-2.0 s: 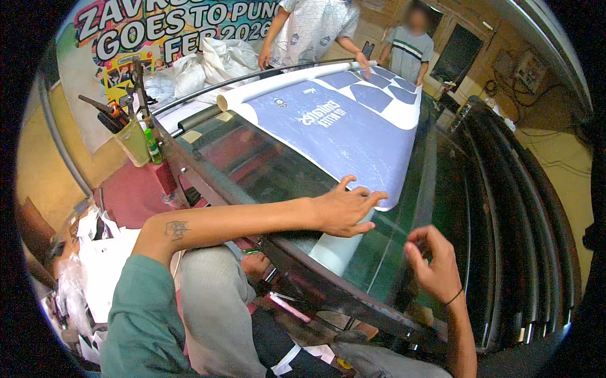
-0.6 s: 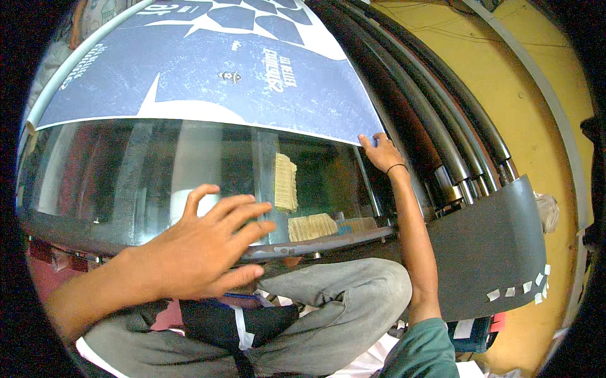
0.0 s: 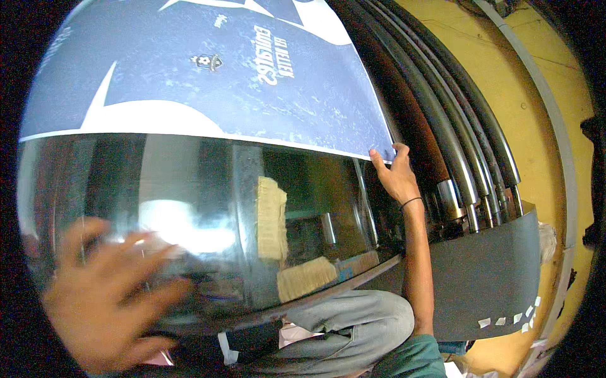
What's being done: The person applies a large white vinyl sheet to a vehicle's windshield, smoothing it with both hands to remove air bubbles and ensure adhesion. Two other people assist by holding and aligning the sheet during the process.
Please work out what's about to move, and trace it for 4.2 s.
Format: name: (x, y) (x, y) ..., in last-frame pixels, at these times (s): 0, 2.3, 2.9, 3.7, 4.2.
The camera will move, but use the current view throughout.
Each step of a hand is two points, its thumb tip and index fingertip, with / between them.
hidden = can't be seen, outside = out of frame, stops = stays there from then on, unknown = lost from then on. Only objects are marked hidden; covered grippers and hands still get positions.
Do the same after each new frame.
blue and white printed paper sheet: (199, 61) (253, 162) (196, 86) (195, 16) (183, 14)
right hand: (370, 151)/(398, 147) (434, 147)/(432, 154) (389, 173)/(411, 170) (370, 161)/(393, 153) (377, 165)/(395, 161)

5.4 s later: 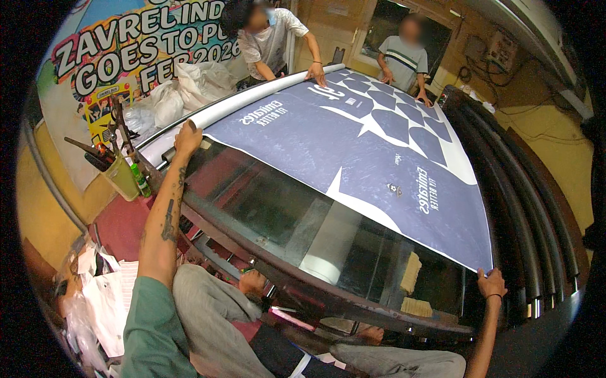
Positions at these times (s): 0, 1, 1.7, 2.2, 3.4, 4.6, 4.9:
left hand: (201, 130)/(190, 122) (208, 137)/(201, 128) (208, 136)/(201, 128) (208, 137)/(200, 128) stops

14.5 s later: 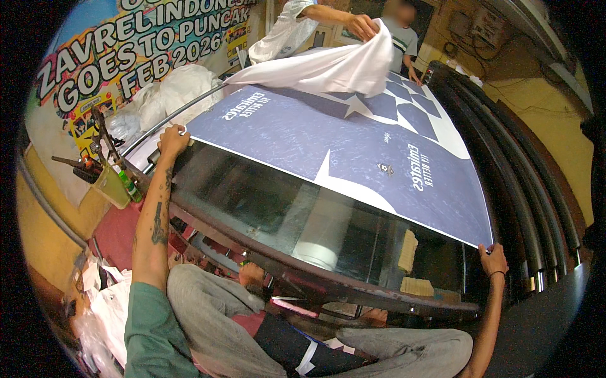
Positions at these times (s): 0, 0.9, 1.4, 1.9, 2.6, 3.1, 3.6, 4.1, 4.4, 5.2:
blue and white printed paper sheet: (347, 130) (368, 176) (414, 172) (317, 150) (335, 155) (282, 151) stops
large white fabric sheet: (327, 68) (381, 116) (490, 114) (415, 150) (401, 135) (406, 150) (395, 151) (387, 149) (377, 151) (365, 134)
right hand: (480, 247)/(491, 250) (474, 248)/(489, 247) (474, 245)/(484, 247) (470, 248)/(482, 239) (498, 243)/(505, 235) (480, 239)/(488, 239) (471, 205)/(475, 209) (458, 210)/(470, 209) (460, 211)/(472, 211) unknown

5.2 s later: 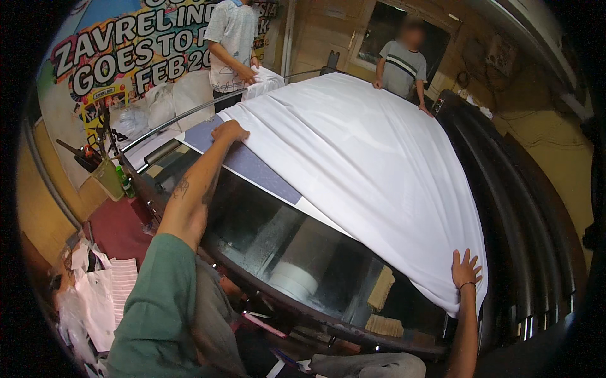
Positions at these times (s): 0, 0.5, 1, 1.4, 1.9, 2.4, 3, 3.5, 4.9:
large white fabric sheet: (365, 161) (370, 155) (332, 156) (334, 170) (345, 174) (345, 177) (356, 180) (358, 187) (321, 191)
left hand: (245, 136)/(230, 129) (234, 91)/(244, 94) (143, 89)/(144, 86) (137, 143)/(141, 131) (217, 129)/(211, 112) (198, 139)/(191, 132) (182, 135)/(178, 130) (178, 129)/(175, 130) (166, 139)/(160, 143)

